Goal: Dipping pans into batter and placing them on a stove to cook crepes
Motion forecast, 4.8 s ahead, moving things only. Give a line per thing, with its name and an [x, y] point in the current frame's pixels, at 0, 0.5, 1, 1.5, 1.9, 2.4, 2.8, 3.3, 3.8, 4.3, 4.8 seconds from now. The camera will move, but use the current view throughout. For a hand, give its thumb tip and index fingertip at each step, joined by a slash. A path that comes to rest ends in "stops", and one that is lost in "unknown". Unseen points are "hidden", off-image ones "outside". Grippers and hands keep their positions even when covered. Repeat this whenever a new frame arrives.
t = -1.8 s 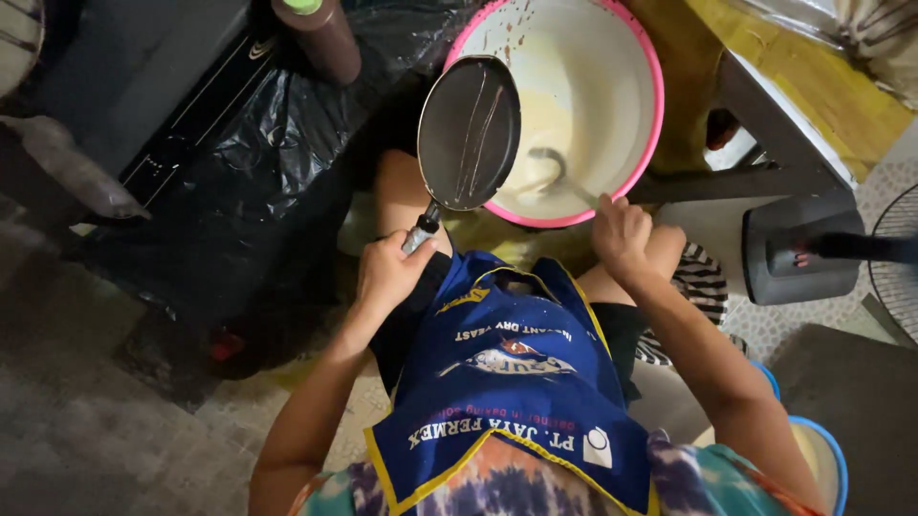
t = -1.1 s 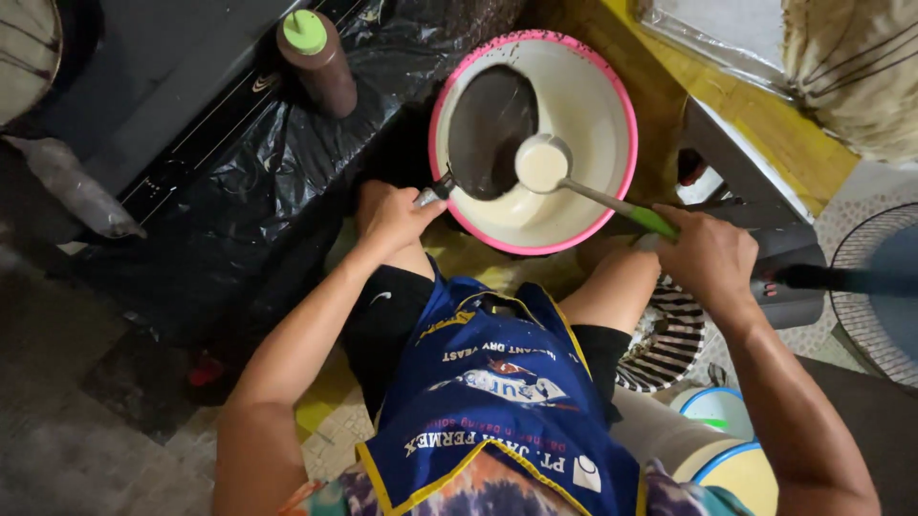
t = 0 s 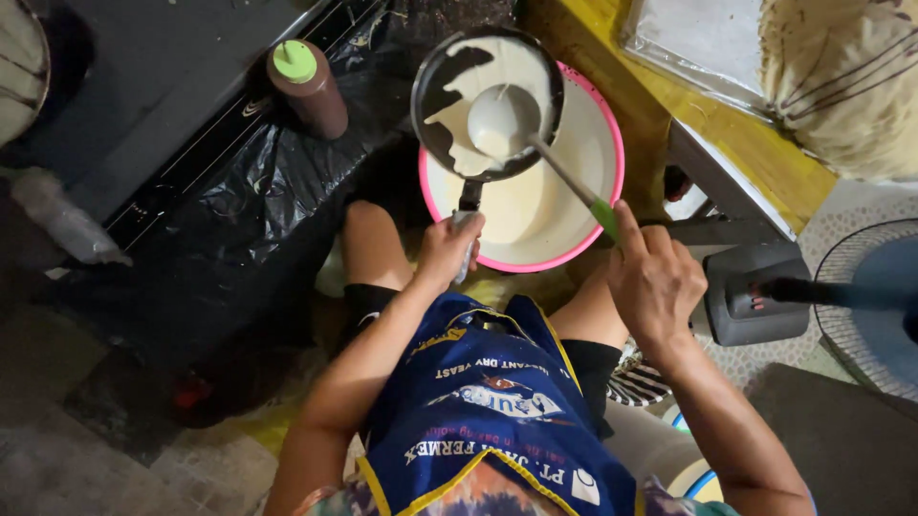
black crepe pan with wrapped handle: [486, 105] [541, 167] [531, 157] [528, 183] [520, 177] [470, 153] outside outside outside stops
metal ladle with green handle: [552, 165] [572, 168] [607, 156] [549, 245] [546, 249] stops
left hand: [483, 221]/[478, 238] [490, 250]/[465, 263] [475, 249]/[456, 262] [436, 239]/[428, 236] [441, 245]/[438, 238] [448, 247]/[428, 256] [390, 67]/[389, 95] outside [431, 179]/[482, 209] [476, 202]/[497, 218] [577, 169]/[520, 103]
right hand: [625, 245]/[620, 204] [615, 233]/[626, 206] [640, 236]/[659, 206] [583, 268]/[579, 269] [572, 280]/[590, 279] outside outside [714, 105]/[676, 85] [879, 47]/outside [909, 30]/outside [606, 92]/[546, 143]

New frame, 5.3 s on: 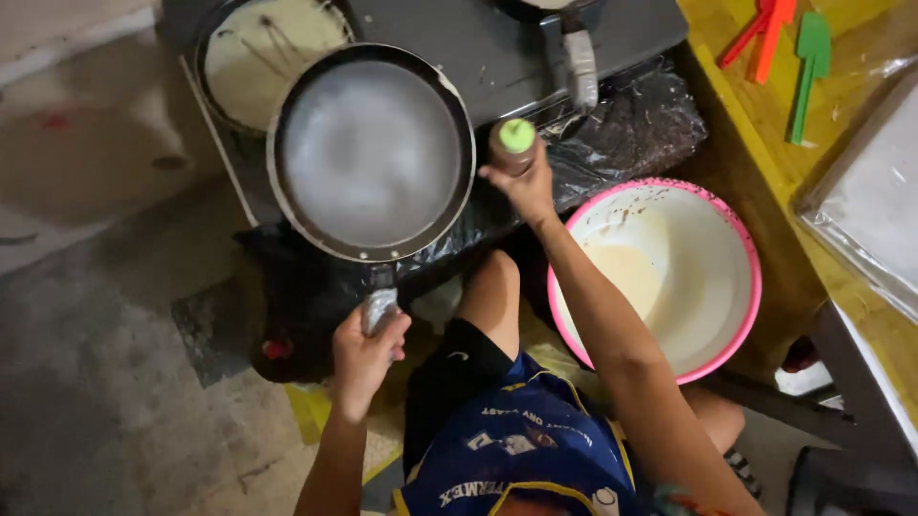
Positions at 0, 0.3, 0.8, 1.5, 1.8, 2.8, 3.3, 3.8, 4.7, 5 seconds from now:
black crepe pan with wrapped handle: [372, 152] [519, 208] [663, 310] [391, 167] [497, 201] [727, 361] [626, 241] [591, 240] [655, 235] [629, 213]
metal ladle with green handle: [628, 358] [628, 358] [628, 358] [628, 358] [628, 358] [637, 350] [641, 346] [625, 320] [715, 305] [736, 272]
chocolate squeeze bottle with green cap: [515, 149] [629, 258] [739, 390] [530, 160] [527, 156] [518, 142] stops
left hand: [408, 316]/[397, 314] [477, 324]/[462, 340] [574, 374]/[552, 381] [397, 336]/[392, 354] [448, 346]/[447, 343] [595, 415]/[570, 414] [541, 331]/[511, 330] [513, 321]/[484, 322] [582, 272]/[561, 283] [558, 260]/[544, 282]
right hand: [476, 176]/[526, 128] [601, 279]/[640, 246] [725, 380]/[756, 364] [498, 178]/[538, 135] [625, 190]/[616, 173] [701, 510]/[716, 515] [690, 402]/[712, 381] [661, 366]/[667, 362] [759, 402]/[785, 368] [764, 373]/[801, 339]

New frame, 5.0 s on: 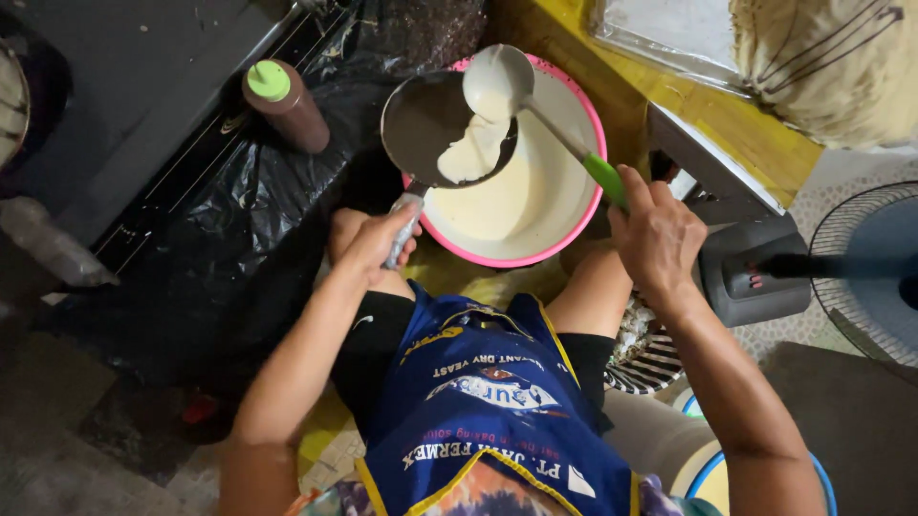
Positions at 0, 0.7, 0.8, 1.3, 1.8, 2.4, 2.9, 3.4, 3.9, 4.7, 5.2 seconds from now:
black crepe pan with wrapped handle: [449, 129] [514, 139] [522, 161] [552, 169] [577, 160] [575, 115] [573, 120] [523, 139] [510, 170] [176, 33] outside
black crepe pan with wrapped handle: [11, 103] [11, 103] [11, 103] [11, 103] [11, 103] [11, 103] [11, 103] [11, 103] [11, 103] outside outside
metal ladle with green handle: [555, 136] [543, 175] [564, 166] [618, 175] [643, 146] [589, 180] [652, 152] [612, 207] [538, 245] [545, 257] [551, 264]
crepe with chocolate stripes: [10, 103] [10, 103] [10, 103] [10, 103] [10, 103] [10, 103] [10, 103] [10, 103] [10, 103] outside outside
left hand: [412, 205]/[416, 231] [468, 208]/[470, 235] [473, 205]/[468, 234] [485, 246]/[473, 258] [522, 272]/[521, 282] [509, 242]/[506, 250] [502, 239]/[499, 251] [451, 227]/[431, 223] [437, 237]/[434, 227] [247, 215]/[260, 211] [66, 239]/[115, 236]
right hand: [615, 211]/[624, 167] [604, 248]/[614, 211] [617, 241]/[627, 206] [651, 252]/[669, 226] [688, 238]/[704, 195] [677, 268]/[681, 236] [702, 243]/[720, 206] [645, 260]/[663, 246] [572, 282]/[576, 259] outside [494, 136]/[441, 129]

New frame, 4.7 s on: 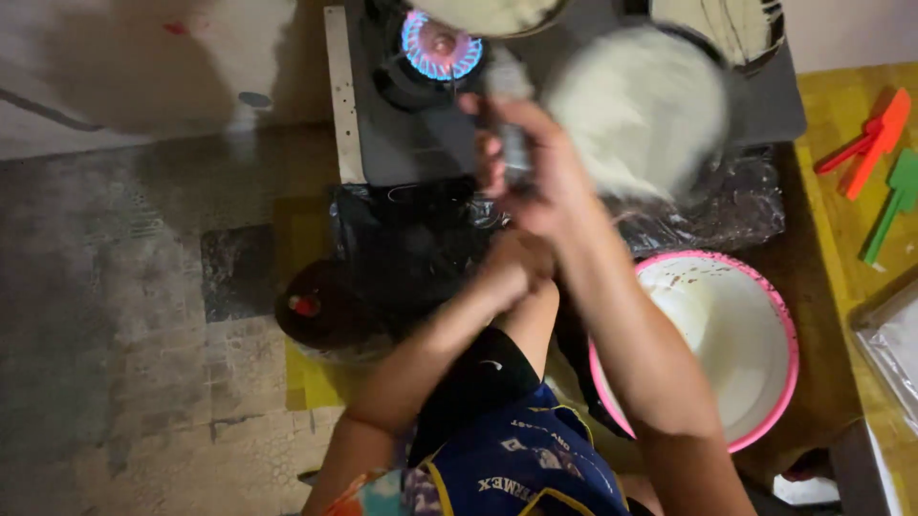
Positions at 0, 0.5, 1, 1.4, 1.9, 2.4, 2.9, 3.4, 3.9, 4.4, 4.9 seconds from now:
black crepe pan with wrapped handle: [638, 115] [432, 50] hidden hidden hidden [404, 72] stops
black crepe pan with wrapped handle: [485, 11] [791, 177] outside outside outside [494, 165] [622, 297] [707, 397] [666, 332] [621, 249] [577, 141]
chocolate squeeze bottle with green cap: [641, 218] [641, 218] [641, 218] [641, 218] [641, 218] [641, 218] [714, 416] [799, 510] [730, 453] [732, 349] [713, 222]
crepe with chocolate stripes: [485, 11] [834, 193] outside outside stops
left hand: [531, 236]/[536, 238] [419, 155]/[433, 171] unknown
right hand: [507, 107]/[473, 106] [822, 377]/[762, 325] outside outside outside [601, 265]/[665, 241] [661, 413]/[693, 367] [754, 490]/[804, 482] [684, 438]/[717, 407] [718, 340]/[744, 312] [641, 208]/[725, 207]

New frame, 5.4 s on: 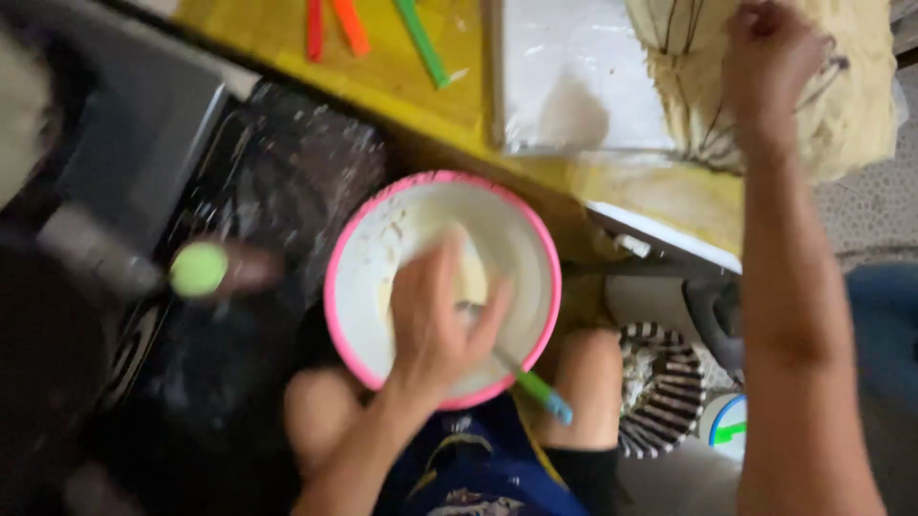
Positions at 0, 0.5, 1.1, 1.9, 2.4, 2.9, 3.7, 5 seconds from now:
black crepe pan with wrapped handle: [43, 351] [43, 351] [43, 351] [43, 351] [43, 351] [96, 380] [354, 401] [388, 302]
metal ladle with green handle: [514, 367] [514, 367] [514, 367] [514, 367] [514, 367] [491, 311] [503, 328] [458, 369]
crepe with chocolate stripes: [680, 36] [679, 26] outside [687, 23] hidden hidden hidden hidden
left hand: [504, 285]/[452, 234] [611, 34]/[629, 6] [658, 85]/[652, 77] [641, 162]/[649, 129] [448, 278]/[397, 235] [167, 368]/[170, 376] [368, 448]/[348, 452] [435, 362]/[439, 376]
right hand: [747, 13]/[744, 15] [696, 10]/[711, 5] [724, 103]/[733, 86] [716, 83]/[743, 60] [603, 286]/[606, 256] [543, 308]/[552, 314] [566, 328]/[573, 309] [574, 347]/[561, 317]

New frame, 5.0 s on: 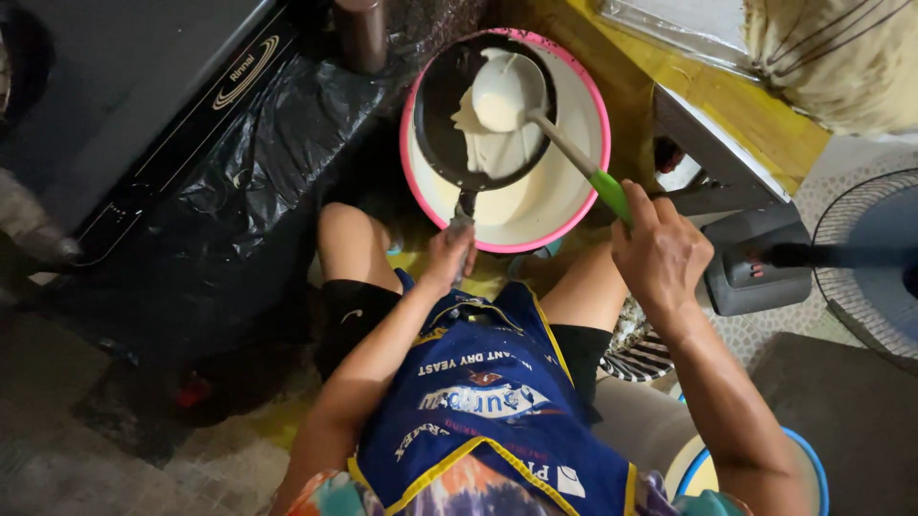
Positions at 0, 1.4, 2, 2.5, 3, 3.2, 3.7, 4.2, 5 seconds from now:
black crepe pan with wrapped handle: [485, 112] [521, 157] [498, 170] [483, 160] [468, 160] [400, 49] outside outside outside
metal ladle with green handle: [561, 143] [630, 183] [526, 231] [409, 245] stops
left hand: [472, 228]/[470, 244] [470, 240]/[444, 239] [428, 236]/[428, 233] [453, 241]/[452, 248] [465, 253]/[465, 266] [416, 184]/[417, 214] outside [231, 113]/[252, 188] [498, 221]/[485, 215]
right hand: [624, 221]/[629, 181] [648, 248]/[663, 229] [571, 259]/[582, 260] [460, 237]/[459, 213] outside outside outside [799, 116]/[804, 96] [766, 33]/[803, 6]

